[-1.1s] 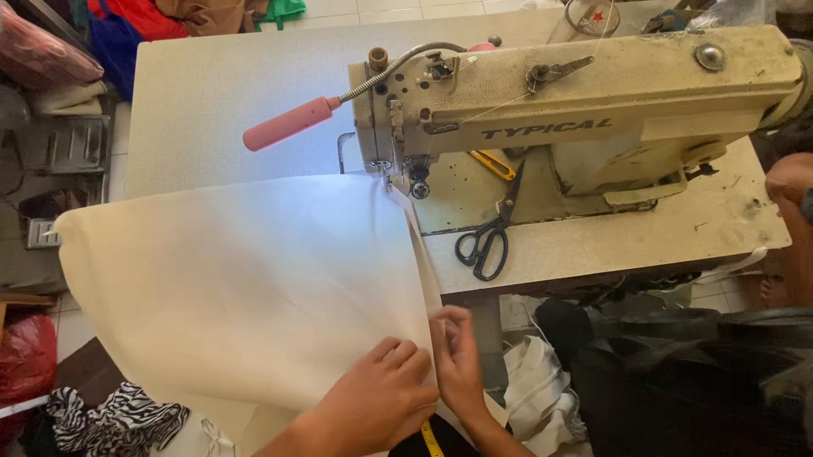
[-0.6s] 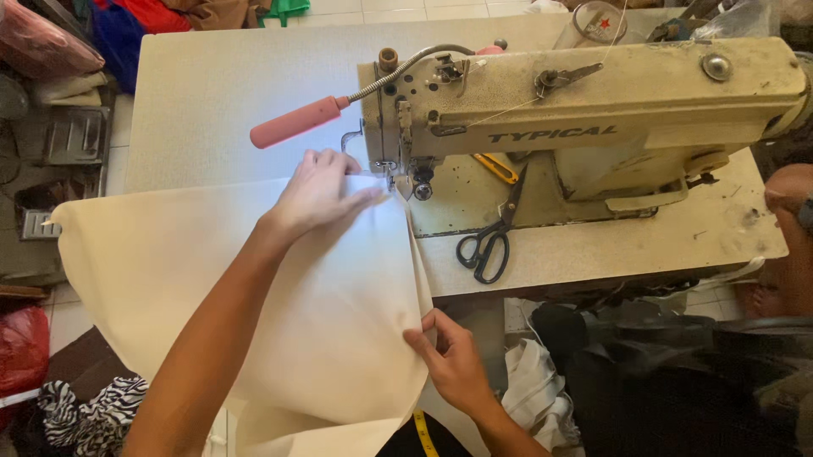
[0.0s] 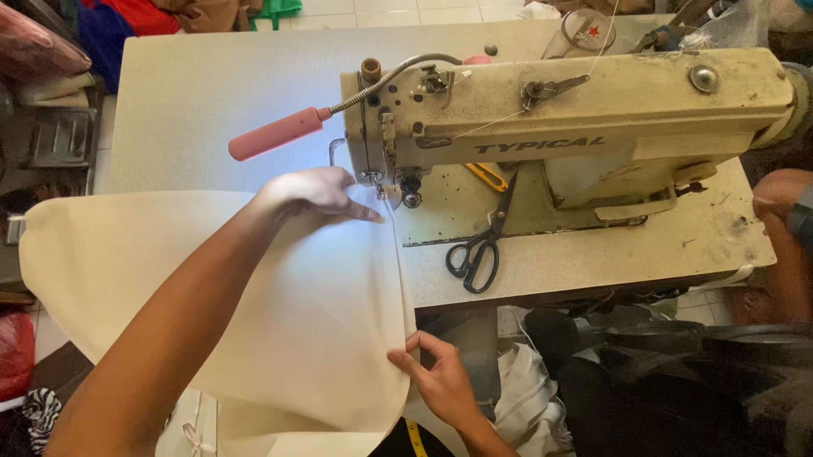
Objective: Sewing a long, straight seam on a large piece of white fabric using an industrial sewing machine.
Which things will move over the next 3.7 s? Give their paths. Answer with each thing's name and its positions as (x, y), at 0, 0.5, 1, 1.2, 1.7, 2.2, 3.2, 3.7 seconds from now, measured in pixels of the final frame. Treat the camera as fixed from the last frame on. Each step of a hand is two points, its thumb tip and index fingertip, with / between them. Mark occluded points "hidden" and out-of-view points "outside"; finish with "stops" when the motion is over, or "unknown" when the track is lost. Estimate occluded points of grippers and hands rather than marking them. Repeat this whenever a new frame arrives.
large white fabric piece: (241, 302) (237, 305) (226, 297) (226, 294) (228, 291) (222, 294) (231, 282) (228, 269)
left hand: (377, 220)/(369, 203) (369, 230)/(340, 199) (351, 295)/(345, 308) (348, 296)/(338, 306) (344, 294)/(337, 302) (366, 292)/(360, 299) (368, 236)/(377, 223) (363, 210)/(374, 192)
right hand: (390, 350)/(401, 363) (388, 355)/(395, 336) (385, 316)/(382, 310) (393, 213)/(393, 202) (384, 208)/(381, 210) (387, 270)/(376, 260) (396, 244)/(391, 243) (392, 219)/(383, 212)

